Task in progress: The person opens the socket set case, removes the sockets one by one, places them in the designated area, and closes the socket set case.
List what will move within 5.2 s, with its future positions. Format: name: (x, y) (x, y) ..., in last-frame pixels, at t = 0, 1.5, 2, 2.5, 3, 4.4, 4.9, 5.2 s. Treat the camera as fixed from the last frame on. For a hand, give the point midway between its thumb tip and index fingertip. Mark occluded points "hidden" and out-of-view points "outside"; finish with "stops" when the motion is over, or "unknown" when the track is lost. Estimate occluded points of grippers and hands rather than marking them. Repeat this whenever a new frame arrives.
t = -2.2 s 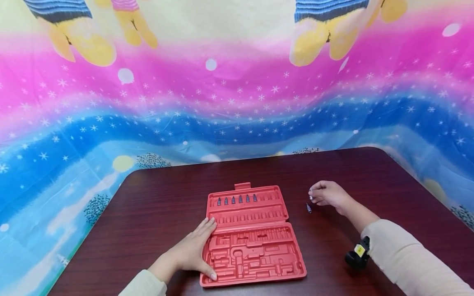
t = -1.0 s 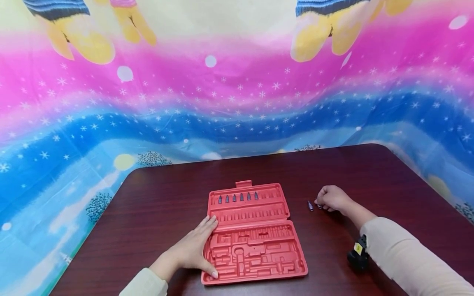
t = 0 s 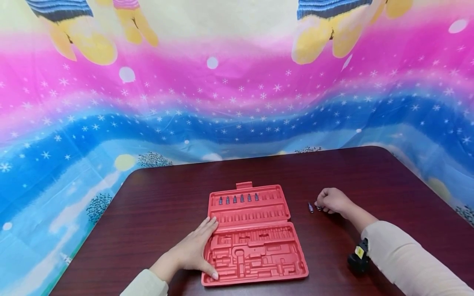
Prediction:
right hand: (320, 204) (301, 197) (286, 193) (272, 191) (262, 190) (257, 191) stops

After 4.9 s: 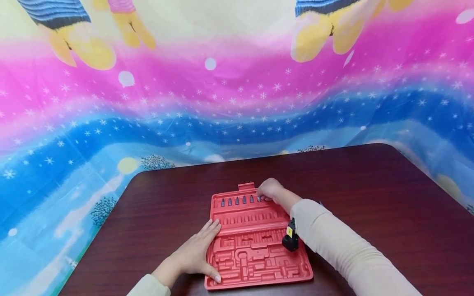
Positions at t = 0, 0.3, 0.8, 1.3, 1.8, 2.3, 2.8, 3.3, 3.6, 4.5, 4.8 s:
small metal bit socket: (258, 198) (259, 197) (259, 191) (262, 193) (271, 194) (289, 191) (305, 193) (316, 194) (325, 196) (330, 204) (329, 205)
right hand: (259, 194) (260, 196) (260, 188) (264, 188) (273, 190) (292, 187) (307, 189) (319, 191) (327, 192) (331, 200) (330, 201)

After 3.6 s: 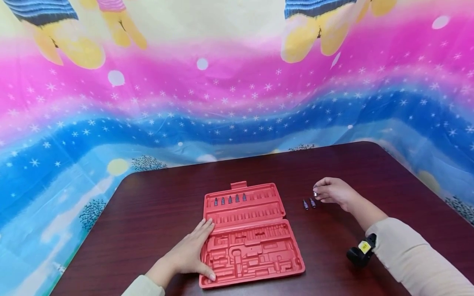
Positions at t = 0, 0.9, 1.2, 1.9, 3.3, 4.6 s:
small metal bit socket: (315, 192) (320, 200) stops
right hand: (317, 189) (321, 196) (320, 198) (320, 200) (316, 192) (270, 190)

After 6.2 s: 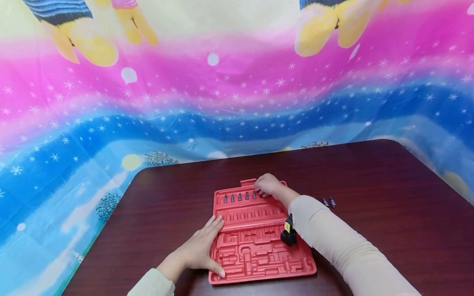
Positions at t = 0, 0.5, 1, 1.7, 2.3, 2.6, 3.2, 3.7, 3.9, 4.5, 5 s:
small metal bit socket: (254, 195) (254, 194) (254, 195) (254, 195) (255, 192) (258, 191) (269, 188) (284, 187) (290, 188) (314, 188) (330, 189)
right hand: (255, 187) (253, 187) (253, 189) (254, 193) (255, 188) (258, 187) (271, 184) (285, 183) (292, 184) (316, 183) (332, 185)

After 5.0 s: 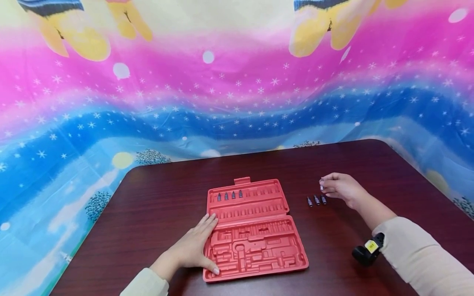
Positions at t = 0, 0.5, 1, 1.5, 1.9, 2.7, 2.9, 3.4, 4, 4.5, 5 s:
small metal bit socket: (321, 187) (329, 191) (331, 197) stops
right hand: (323, 182) (331, 187) (333, 194) (332, 198) (332, 199) (333, 198) (333, 195) (329, 188) (303, 187) (282, 187) (265, 187)

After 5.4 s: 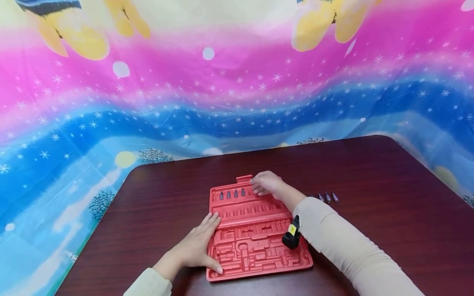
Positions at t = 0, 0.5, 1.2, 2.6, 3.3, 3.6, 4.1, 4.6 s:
small metal bit socket: (243, 192) (243, 192) (243, 192) (243, 188) (254, 186) (261, 186) (272, 184) (286, 184)
right hand: (253, 183) (244, 182) (241, 185) (244, 184) (254, 182) (262, 182) (273, 181) (288, 182)

